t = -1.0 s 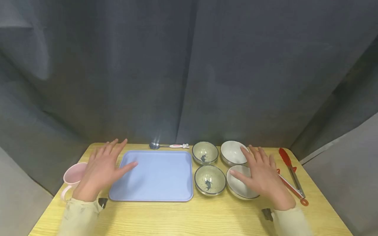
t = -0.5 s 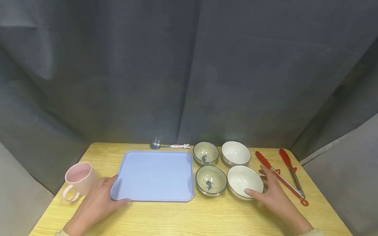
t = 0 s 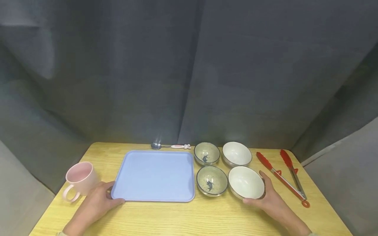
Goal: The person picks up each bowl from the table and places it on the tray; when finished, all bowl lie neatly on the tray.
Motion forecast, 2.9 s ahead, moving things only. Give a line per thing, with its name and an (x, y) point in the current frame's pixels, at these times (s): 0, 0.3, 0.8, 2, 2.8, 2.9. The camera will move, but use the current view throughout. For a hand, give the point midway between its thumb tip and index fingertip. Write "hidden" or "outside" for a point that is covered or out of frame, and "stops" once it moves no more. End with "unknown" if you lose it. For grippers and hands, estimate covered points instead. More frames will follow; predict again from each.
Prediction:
white bowl with dark rim: (246, 183) (246, 183) (249, 179) (136, 153) stops
right hand: (256, 183) (255, 183) (256, 178) (147, 152) (153, 149) (157, 148)

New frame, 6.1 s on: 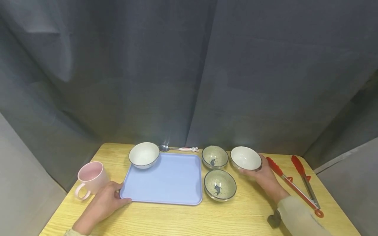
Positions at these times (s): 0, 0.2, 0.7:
white bowl with dark rim: (246, 160) (246, 159) (243, 152)
right hand: (252, 160) (253, 158) (252, 152)

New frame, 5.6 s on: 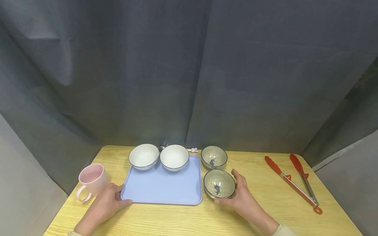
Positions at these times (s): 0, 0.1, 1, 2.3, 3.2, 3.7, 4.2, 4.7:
gray-green bowl with blue fish: (219, 184) (220, 184) (219, 184) (197, 182) (144, 183) (139, 183) stops
right hand: (229, 183) (229, 184) (228, 185) (206, 181) (155, 180) (149, 181) stops

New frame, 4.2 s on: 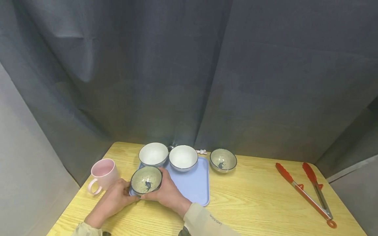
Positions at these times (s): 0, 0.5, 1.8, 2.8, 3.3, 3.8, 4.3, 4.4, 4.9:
gray-green bowl with blue fish: (223, 161) (223, 161) (223, 161) (223, 161) (224, 163) (218, 166) (198, 174) (194, 177) (178, 185)
right hand: (157, 179) (157, 179) (241, 150) (232, 161) (231, 163) (226, 166) (208, 174) (205, 176) (188, 183)

